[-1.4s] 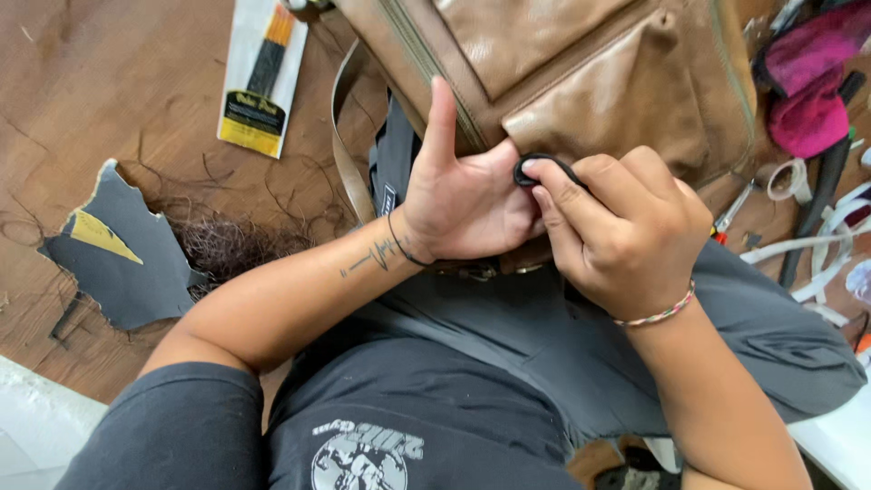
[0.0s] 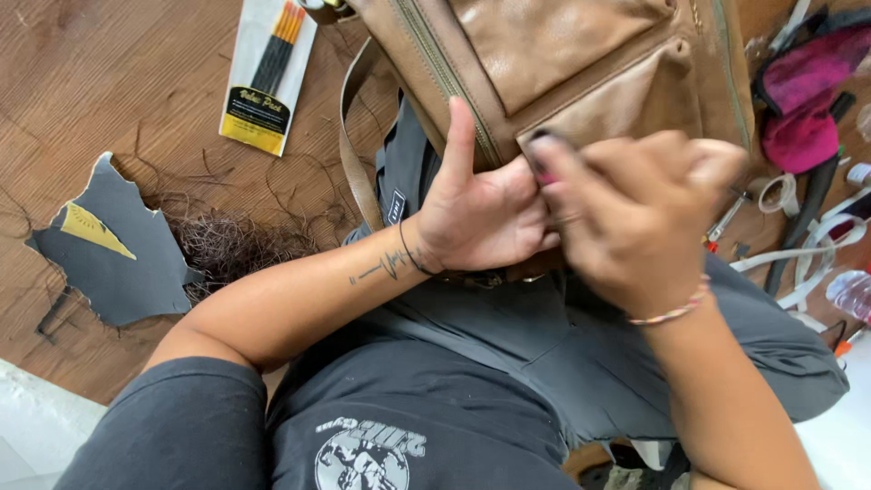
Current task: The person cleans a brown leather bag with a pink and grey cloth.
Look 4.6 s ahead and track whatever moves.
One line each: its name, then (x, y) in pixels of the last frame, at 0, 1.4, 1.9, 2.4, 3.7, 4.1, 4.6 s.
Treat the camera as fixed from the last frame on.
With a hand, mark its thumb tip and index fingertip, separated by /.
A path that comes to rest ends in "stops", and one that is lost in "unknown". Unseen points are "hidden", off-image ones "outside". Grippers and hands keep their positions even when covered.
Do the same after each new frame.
brown leather bag: (578, 71) (585, 87) (588, 85) (586, 80) (588, 87) (591, 85) (597, 88)
pink and grey cloth: (544, 166) (557, 177) (574, 144) (598, 154) (592, 136) (603, 136) (543, 176)
left hand: (451, 103)/(611, 129) (452, 101)/(608, 113) (461, 102)/(611, 114) (457, 104)/(609, 121) (477, 120)/(604, 132) (476, 124)/(606, 139) (476, 125)/(615, 173)
right hand: (554, 173)/(537, 140) (559, 194)/(550, 161) (583, 155)/(569, 130) (609, 171)/(594, 145) (606, 147)/(587, 110) (610, 153)/(599, 119) (540, 196)/(532, 159)

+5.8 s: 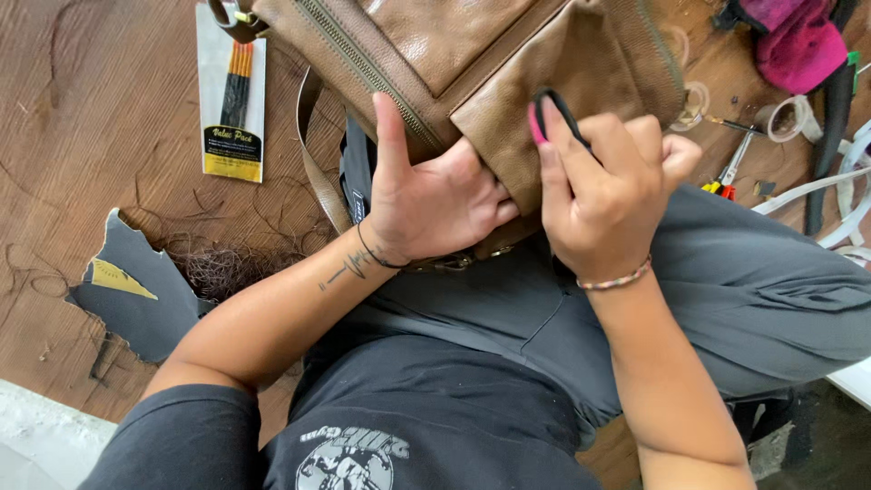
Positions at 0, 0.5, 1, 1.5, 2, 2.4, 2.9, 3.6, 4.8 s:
brown leather bag: (501, 57) (473, 88) (449, 127) (457, 125) (457, 119) (446, 101) (453, 95) (463, 98) (441, 92)
pink and grey cloth: (542, 120) (703, 274) (493, 260) (471, 248) (484, 216) (558, 200) (594, 227) (605, 208) (625, 184)
left hand: (378, 101)/(536, 89) (289, 89)/(496, 146) (343, 134)/(475, 208) (336, 145)/(506, 189) (338, 162)/(490, 161) (354, 176)/(474, 134) (351, 170)/(479, 127) (381, 138)/(526, 154) (363, 97)/(517, 133)
right hand: (555, 135)/(538, 98) (784, 305)/(813, 257) (480, 276)/(482, 244) (468, 262)/(467, 232) (495, 235)/(489, 201) (530, 214)/(537, 177) (485, 263)/(485, 229) (541, 237)/(554, 197) (515, 237)/(500, 228)

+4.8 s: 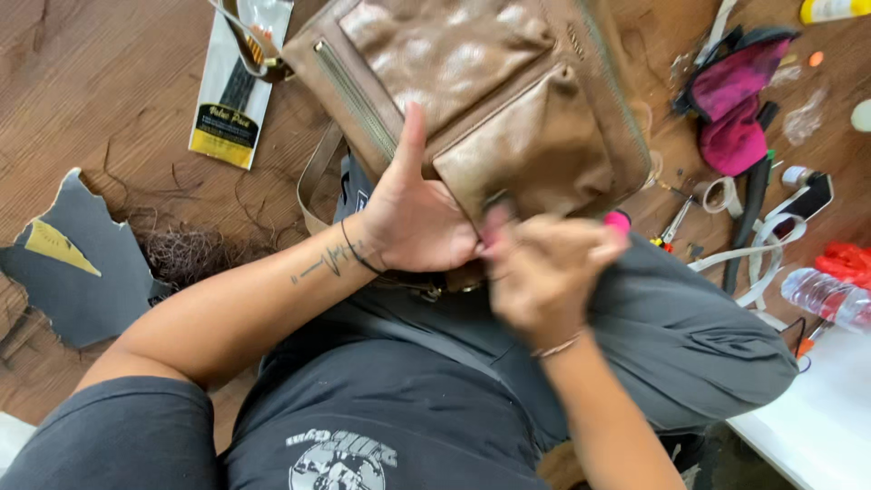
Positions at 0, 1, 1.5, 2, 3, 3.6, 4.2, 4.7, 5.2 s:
brown leather bag: (483, 116) (468, 126) (415, 179) (438, 161) (436, 211) (415, 188) (436, 185) (426, 164) (462, 178)
pink and grey cloth: (610, 225) (666, 172) (531, 273) (613, 215) (539, 271) (556, 225) (554, 213) (621, 379) (635, 363)
left hand: (409, 106)/(543, 162) (368, 104)/(494, 186) (338, 63)/(348, 158) (297, 162)/(264, 87) (376, 70)/(352, 57) (363, 108)/(370, 90) (370, 103)/(379, 75) outside outside/(324, 20)
right hand: (509, 258)/(496, 248) (701, 103)/(695, 76) (526, 288)/(535, 249) (664, 193)/(704, 157) (531, 261)/(536, 227) (454, 211)/(416, 187) (403, 286)/(386, 278) (822, 407)/(794, 424) (721, 309)/(731, 277)

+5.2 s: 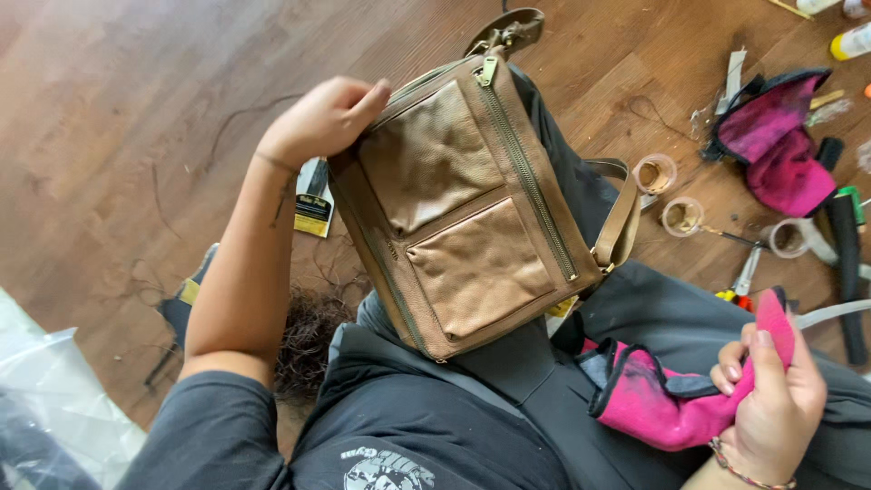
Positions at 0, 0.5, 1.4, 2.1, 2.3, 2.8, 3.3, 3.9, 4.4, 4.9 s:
brown leather bag: (460, 214) (447, 200) (435, 212) (451, 209) (449, 213) (442, 203) (445, 201) (449, 200) (444, 202) (450, 197)
pink and grey cloth: (674, 402) (674, 398) (655, 308) (652, 306) (616, 293) (626, 249) (622, 256) (569, 240) (596, 263) (606, 265)
left hand: (392, 89)/(349, 113) (323, 128)/(322, 160) (311, 136)/(353, 153) (286, 166)/(361, 154) (332, 180)/(346, 146) (337, 154)/(356, 135) (342, 149)/(363, 133) stops
right hand: (760, 332)/(770, 299) (746, 318)/(746, 281) (683, 230)/(674, 218) (689, 279)/(681, 244) (541, 319)/(521, 293) (548, 265)/(526, 238) (549, 269)/(523, 249) (552, 251)/(538, 229) (506, 296)/(487, 273) (518, 293)/(504, 262)

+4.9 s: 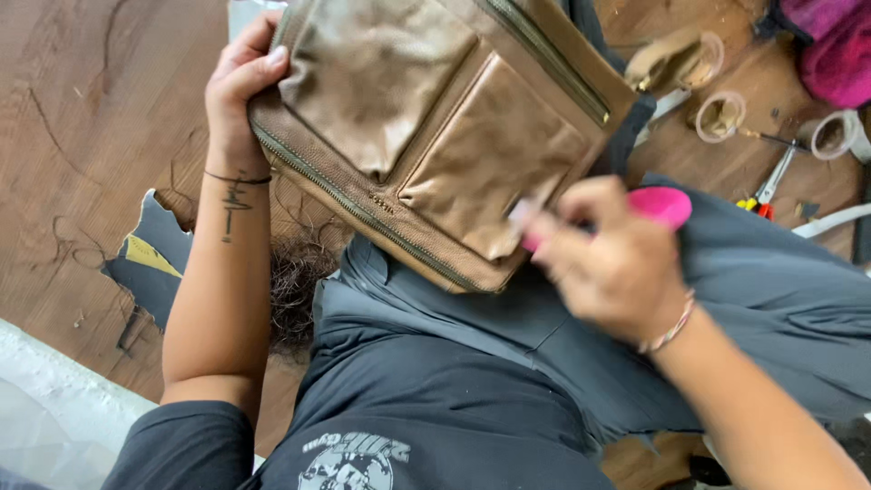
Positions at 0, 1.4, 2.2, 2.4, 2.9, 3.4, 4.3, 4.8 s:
brown leather bag: (442, 120) (493, 156) (456, 181) (436, 179) (458, 119) (454, 141) (428, 162) (433, 159)
pink and grey cloth: (653, 208) (728, 206) (735, 208) (722, 211) (701, 195) (718, 212) (654, 194) (661, 192)
left hand: (280, 61)/(304, 22) (557, 116)/(570, 81) (537, 162)/(491, 165) (485, 149)/(476, 149) (558, 30)/(505, 36) (585, 72)/(509, 77) (609, 80)/(546, 163) (616, 69)/(548, 162)
right hand: (536, 244)/(520, 210) (795, 137)/(814, 91) (781, 158)/(786, 120) (745, 165)/(737, 138) (709, 156)/(696, 124) (733, 204)/(711, 159) (546, 237)/(532, 208) (556, 219)/(547, 183)

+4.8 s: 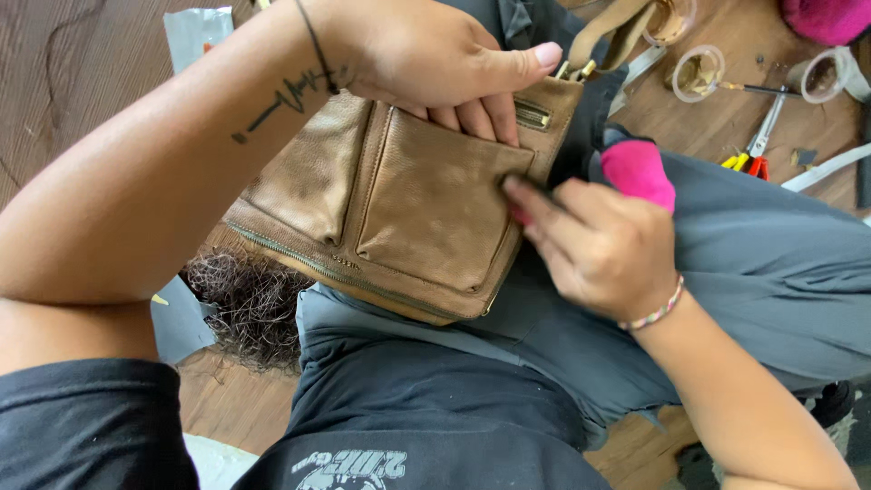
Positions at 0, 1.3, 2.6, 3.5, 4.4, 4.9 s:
brown leather bag: (381, 170) (377, 181) (374, 178) (394, 181) (343, 177) (395, 167)
pink and grey cloth: (633, 174) (616, 184) (628, 199) (636, 270) (608, 265) (620, 259)
left hand: (559, 52)/(508, 155) (552, 84)/(510, 151) (535, 104)/(511, 142) (474, 109)/(503, 113) (94, 60)/(290, 105) (550, 125)/(549, 116)
right hand: (527, 214)/(512, 178) (529, 228)/(512, 199) (521, 275)/(504, 243) (701, 334)/(637, 283) (632, 321)/(641, 209) (649, 274)/(682, 190)

